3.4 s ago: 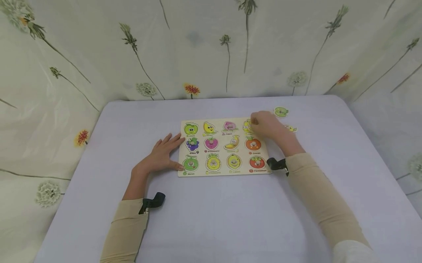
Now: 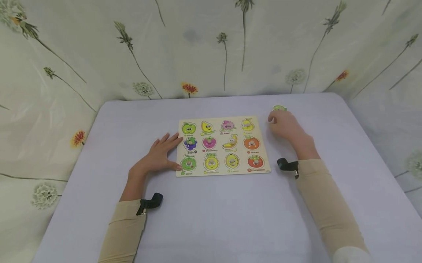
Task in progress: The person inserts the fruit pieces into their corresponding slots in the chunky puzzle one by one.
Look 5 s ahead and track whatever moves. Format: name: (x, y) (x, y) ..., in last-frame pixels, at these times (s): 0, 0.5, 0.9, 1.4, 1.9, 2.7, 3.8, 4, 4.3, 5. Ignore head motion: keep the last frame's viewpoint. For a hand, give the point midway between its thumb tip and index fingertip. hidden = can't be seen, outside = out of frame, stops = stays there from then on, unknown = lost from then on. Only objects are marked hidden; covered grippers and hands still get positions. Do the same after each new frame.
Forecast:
yellow mango puzzle piece: hidden hidden hidden (285, 126) (285, 126) (282, 128) (273, 128) (270, 128) (268, 126) (261, 124)
right hand: (277, 123) (285, 125) (289, 124) (293, 127) (293, 127) (291, 128) (281, 129) (279, 129) (275, 127) (269, 125)

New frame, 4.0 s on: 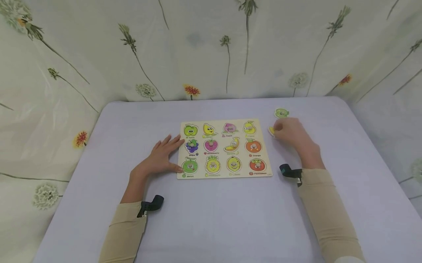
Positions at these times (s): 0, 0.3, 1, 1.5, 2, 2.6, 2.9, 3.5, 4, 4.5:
yellow mango puzzle piece: (272, 131) (270, 129) (263, 127) (255, 126) (245, 126) (238, 127) (234, 127) (226, 127) (220, 127) (214, 128)
right hand: (281, 132) (277, 130) (271, 128) (264, 128) (255, 128) (247, 129) (242, 129) (235, 129) (229, 130) (223, 130)

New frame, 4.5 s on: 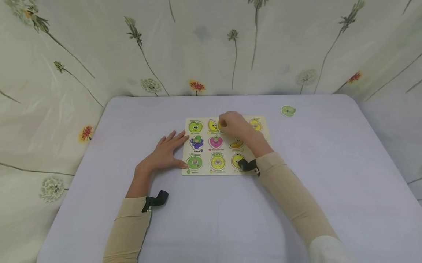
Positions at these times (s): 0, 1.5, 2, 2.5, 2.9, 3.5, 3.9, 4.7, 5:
right hand: (228, 127) (220, 126) (219, 126) (221, 126) (229, 122) (244, 118) (252, 115) (268, 110) (274, 109)

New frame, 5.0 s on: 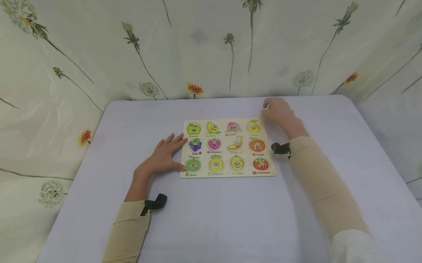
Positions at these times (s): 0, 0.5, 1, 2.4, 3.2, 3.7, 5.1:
green apple puzzle piece: hidden hidden hidden (289, 110) (284, 111) (279, 109) (255, 111)
right hand: (271, 111) (280, 110) (286, 109) (296, 111) (293, 112) (288, 110) (264, 113)

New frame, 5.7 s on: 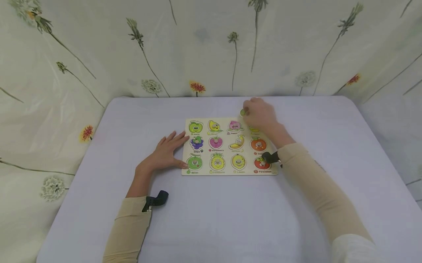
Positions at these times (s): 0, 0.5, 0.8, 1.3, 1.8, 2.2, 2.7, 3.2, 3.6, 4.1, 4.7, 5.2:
green apple puzzle piece: (244, 113) (235, 115) (226, 117) (219, 121) (214, 122) (210, 123) (204, 125) (198, 126) (195, 126) stops
right hand: (254, 114) (245, 118) (237, 120) (229, 121) (224, 123) (220, 124) (213, 125) (208, 126) (206, 126) (203, 128) stops

